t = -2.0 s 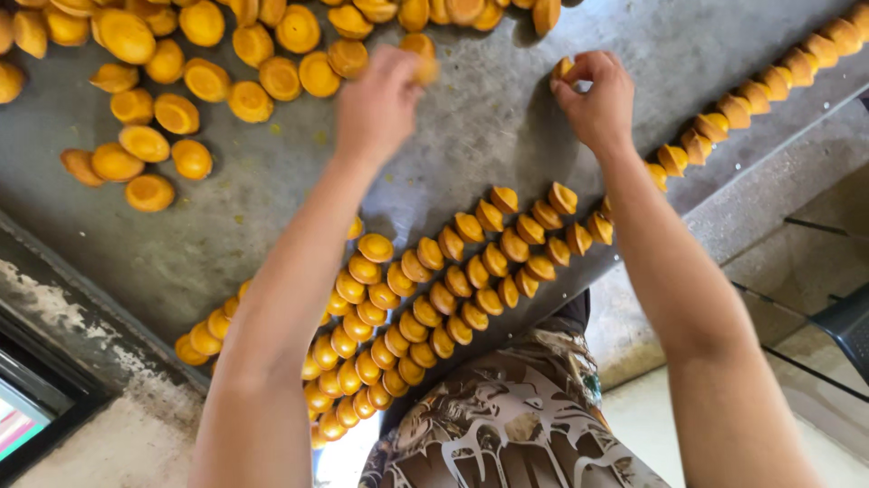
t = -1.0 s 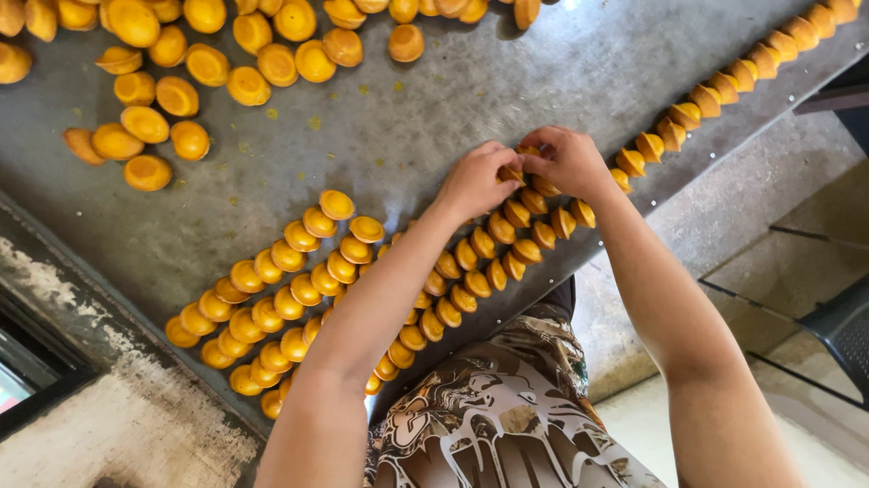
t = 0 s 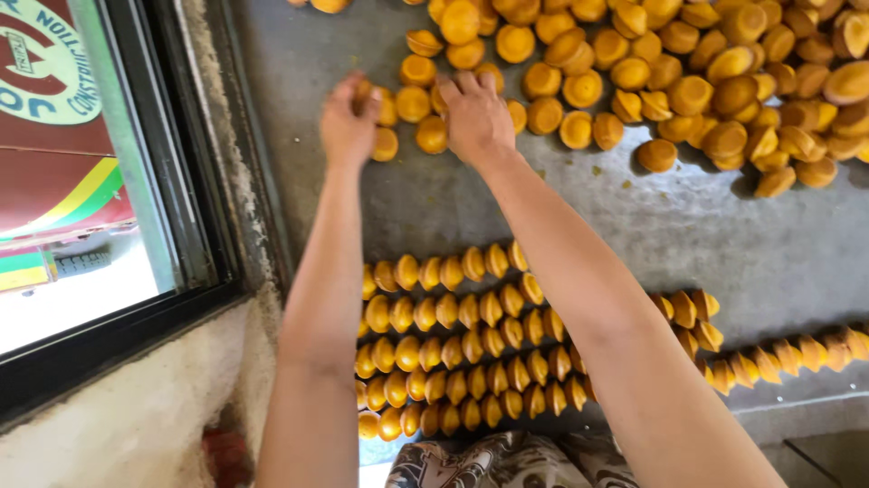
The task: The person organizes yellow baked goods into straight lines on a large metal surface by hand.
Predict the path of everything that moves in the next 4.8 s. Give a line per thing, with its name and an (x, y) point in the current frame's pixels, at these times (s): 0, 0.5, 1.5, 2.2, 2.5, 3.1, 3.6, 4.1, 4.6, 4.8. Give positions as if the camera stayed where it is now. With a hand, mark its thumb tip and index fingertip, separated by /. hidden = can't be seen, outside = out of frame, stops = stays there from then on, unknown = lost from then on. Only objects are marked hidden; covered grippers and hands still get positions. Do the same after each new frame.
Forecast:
round yellow pastry: (363, 95) (445, 167) (578, 263) (593, 265) stops
round yellow pastry: (444, 96) (579, 193) (596, 256) (613, 261) (621, 263) stops
round yellow pastry: (383, 144) (383, 144) (383, 144) (405, 135) (391, 131) (665, 263) (692, 261) stops
round yellow pastry: (433, 134) (433, 134) (433, 134) (445, 147) (581, 164) (697, 254) (717, 260) stops
round yellow pastry: (512, 117) (512, 117) (512, 117) (512, 117) (512, 117) (512, 117) (512, 117) (550, 90) (712, 244) (709, 250)
round yellow pastry: (656, 155) (656, 155) (656, 155) (656, 155) (656, 155) (656, 155) (656, 155) (697, 129) (715, 236) (714, 235)
left hand: (375, 91)/(354, 71) (413, 160)/(436, 148) (568, 279)/(591, 233) (418, 156)/(397, 115) (414, 141)/(383, 120) (630, 273)/(627, 239) (623, 251)/(621, 208) (550, 114)/(554, 68) (692, 254)/(679, 225) (687, 260)/(673, 232)
right hand: (443, 114)/(440, 72) (562, 203)/(578, 172) (589, 267)/(596, 246) (445, 170)/(446, 134) (558, 182)/(583, 148) (651, 251)/(660, 233) (661, 219)/(680, 199) (684, 129)/(716, 135) (706, 246)/(729, 233) (700, 243)/(714, 225)

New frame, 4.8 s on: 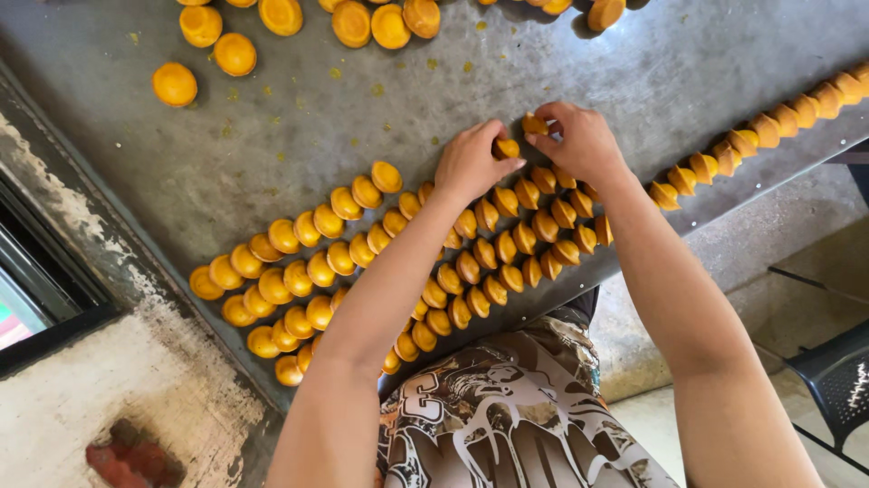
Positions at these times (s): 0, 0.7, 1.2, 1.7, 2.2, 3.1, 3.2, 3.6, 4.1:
round yellow pastry: (506, 148) (489, 148) stops
round yellow pastry: (535, 126) (524, 135) (516, 142) stops
round yellow pastry: (174, 84) (174, 84) (155, 118) (321, 111) (394, 172) (380, 159) stops
round yellow pastry: (421, 16) (421, 16) (491, 51) (552, 72) (426, 128) (402, 149) stops
round yellow pastry: (235, 54) (235, 54) (235, 54) (235, 54) (235, 54) (235, 54) (239, 66) (266, 80) (445, 144)
round yellow pastry: (390, 26) (390, 26) (390, 26) (390, 26) (390, 26) (390, 26) (391, 38) (454, 67) (470, 116)
left hand: (522, 161)/(501, 138) (323, 103)/(288, 74) (182, 123)/(133, 99) (346, 121)/(320, 98) (408, 188)/(392, 146) (331, 119)/(302, 93) (286, 84)/(245, 65) (286, 81)/(251, 67) (449, 161)/(444, 137)
right hand: (531, 138)/(540, 115) (458, 84)/(459, 43) (491, 55)/(496, 25) (544, 95)/(560, 58) (424, 143)/(434, 120) (412, 96)/(416, 60) (399, 68)/(397, 23) (451, 87)/(449, 41) (470, 135)/(467, 104)

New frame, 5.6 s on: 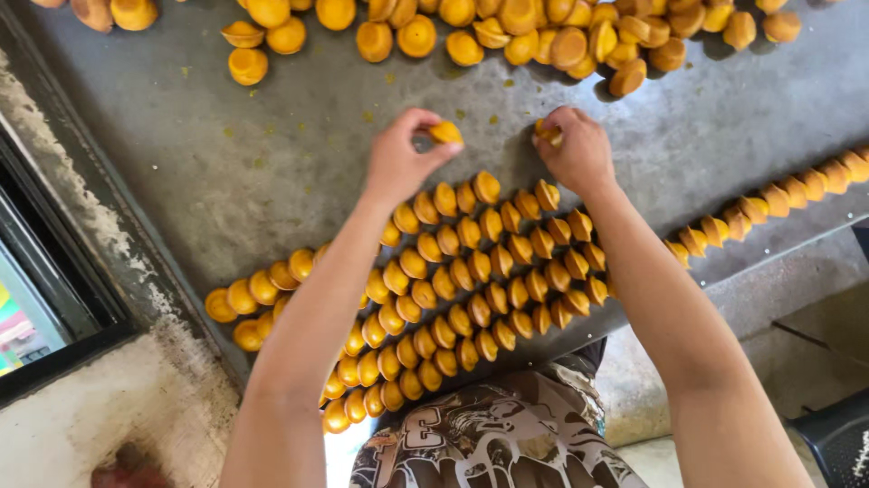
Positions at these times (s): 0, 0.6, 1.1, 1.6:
round yellow pastry: (443, 133) (511, 180) (498, 191) (498, 191)
round yellow pastry: (547, 131) (531, 164) (515, 178) (515, 178)
left hand: (455, 148)/(436, 124) (523, 197)/(511, 167) (297, 191)/(264, 167) (259, 91)/(212, 41)
right hand: (540, 137)/(552, 125) (529, 174)/(537, 158) (575, 164)/(580, 147) (378, 306)/(370, 293)

